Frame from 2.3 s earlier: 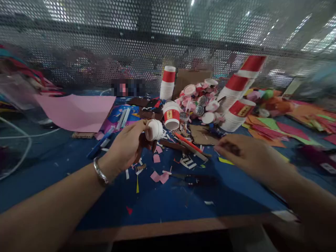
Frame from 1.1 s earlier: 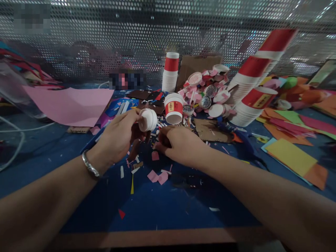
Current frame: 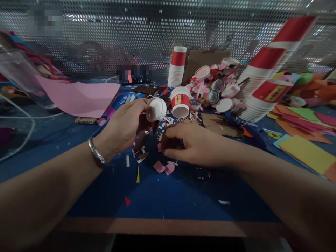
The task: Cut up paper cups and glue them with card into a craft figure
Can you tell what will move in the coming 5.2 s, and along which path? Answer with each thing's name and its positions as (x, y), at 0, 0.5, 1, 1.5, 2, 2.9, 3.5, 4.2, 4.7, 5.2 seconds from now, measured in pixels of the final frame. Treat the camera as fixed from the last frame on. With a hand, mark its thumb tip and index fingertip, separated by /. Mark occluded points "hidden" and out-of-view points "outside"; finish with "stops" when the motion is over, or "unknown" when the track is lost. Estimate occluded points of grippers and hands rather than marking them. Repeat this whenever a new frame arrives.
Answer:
white paper cup base craft piece: (156, 109) (157, 110) (159, 115) (160, 117) (161, 120) (156, 111) (152, 107) (153, 119) (154, 123) (157, 128)
small pink paper piece: (170, 168) (168, 171) (168, 142) (168, 128) (168, 129) (164, 116) (162, 109) hidden hidden hidden
small pink paper piece: (159, 167) (159, 167) (159, 167) (159, 167) (159, 167) (159, 167) (158, 166) (163, 137) (166, 132) (165, 136)
left hand: (151, 110)/(153, 113) (151, 110)/(155, 113) (155, 113)/(158, 115) (157, 114)/(156, 119) (159, 114)/(159, 119) unknown
right hand: (167, 151)/(165, 152) (169, 172)/(173, 168) (170, 145)/(175, 143) (168, 130)/(177, 129) (167, 133)/(177, 129) (166, 130)/(171, 127) (161, 169)/(158, 165) (162, 142)/(165, 136) (166, 135)/(172, 126) (166, 138)/(171, 129)

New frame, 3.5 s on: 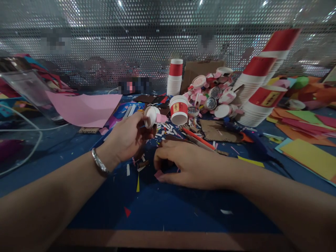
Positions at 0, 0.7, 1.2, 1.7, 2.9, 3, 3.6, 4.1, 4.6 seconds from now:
white paper cup base craft piece: (152, 116) (152, 128) (154, 132) (157, 137) (152, 124) (150, 120) (148, 118) stops
small pink paper piece: (162, 118) hidden hidden hidden (152, 138) (150, 133) (149, 130) stops
small pink paper piece: (159, 174) (162, 145) (166, 140) (165, 144) (154, 152) stops
left hand: (148, 117)/(150, 117) (153, 124)/(153, 124) (160, 124)/(166, 126) (161, 127)/(161, 130) (154, 117)/(158, 118) (149, 114)/(155, 113) (145, 112)/(150, 110) stops
right hand: (161, 178)/(159, 173) (160, 151)/(164, 145) (165, 143)/(170, 135) (165, 146)/(169, 138) (169, 131)/(170, 124) (168, 133)/(168, 129) (170, 146)/(162, 144) (168, 146)/(165, 145) (159, 154)/(156, 155)

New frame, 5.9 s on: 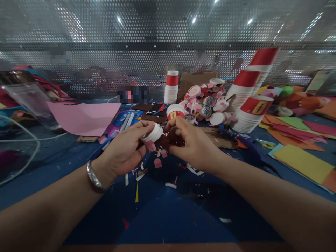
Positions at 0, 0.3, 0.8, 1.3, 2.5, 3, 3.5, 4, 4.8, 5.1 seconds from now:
small pink paper piece: (164, 139) (163, 138) (164, 141) (165, 141) (166, 133) (164, 131) (164, 130) (164, 131) (164, 130) hidden
left hand: (152, 125)/(156, 124) (152, 123)/(156, 124) (155, 124)/(157, 126) (159, 126)/(159, 127) (161, 123)/(155, 122) (159, 122)/(154, 121) (161, 122)/(157, 124) (161, 123)/(159, 126) (155, 121)/(159, 121) (159, 126)/(156, 117)
right hand: (168, 147)/(166, 134) (165, 141)/(166, 139) (164, 143)/(166, 141) (164, 143)/(168, 140) (163, 132)/(167, 135) (160, 131)/(167, 136) (162, 131)/(168, 136) (162, 133)/(170, 136) (165, 129)/(171, 133) (168, 120)/(172, 133)

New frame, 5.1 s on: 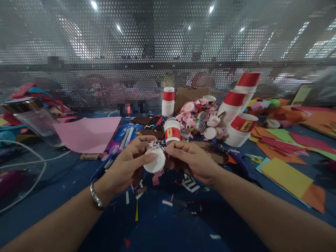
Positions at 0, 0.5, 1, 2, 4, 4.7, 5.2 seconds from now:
white paper cup base craft piece: (154, 160) (159, 158) (153, 148) (164, 158) (165, 164) (166, 168) (166, 168)
blue hot glue gun: (236, 159) (236, 159) (236, 159) (236, 159) (222, 160) (221, 164) (221, 167)
left hand: (158, 153)/(156, 140) (162, 160)/(160, 152) (152, 147)/(152, 142) (164, 163)/(160, 153) (155, 166)/(168, 165) (158, 171)/(171, 164) (156, 171)/(171, 166)
right hand: (165, 148)/(169, 157) (164, 150)/(169, 157) (166, 160)/(166, 162) (235, 169)/(238, 165) (210, 173)/(210, 183) unknown

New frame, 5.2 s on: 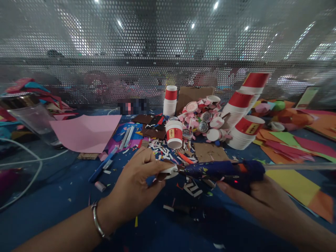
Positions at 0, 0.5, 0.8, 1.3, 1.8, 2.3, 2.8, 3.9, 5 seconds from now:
left hand: (158, 174)/(173, 169) (158, 172)/(173, 169) (158, 168)/(173, 166) (159, 169)/(173, 168) (159, 170)/(174, 169) (159, 169)/(173, 169) (159, 170)/(173, 170) (161, 171)/(173, 170) (163, 169)/(173, 168)
right hand: (216, 183)/(226, 201) (217, 183)/(223, 198) (216, 183)/(210, 186) (217, 181)/(216, 190) (218, 180)/(210, 184) (218, 182)/(217, 196) (218, 181)/(219, 193) (218, 178)/(210, 179) (218, 178)/(206, 174)

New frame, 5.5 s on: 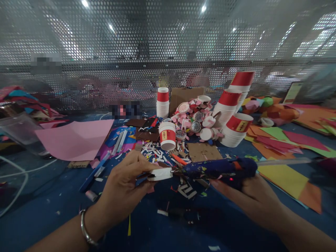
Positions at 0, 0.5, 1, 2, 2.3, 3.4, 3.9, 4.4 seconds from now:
left hand: (153, 174)/(165, 171) (154, 174)/(164, 172) (155, 175)/(164, 174) (157, 174)/(163, 174) (158, 173)/(163, 173) (158, 175)/(163, 175) (159, 175)/(164, 176) (160, 172)/(162, 170)
right hand: (210, 180)/(200, 180) (211, 180)/(204, 183) (211, 180)/(201, 179) (208, 180)/(198, 175) (207, 182)/(197, 173) (207, 185)/(199, 182) (209, 182)/(198, 178) (210, 179)/(218, 191)

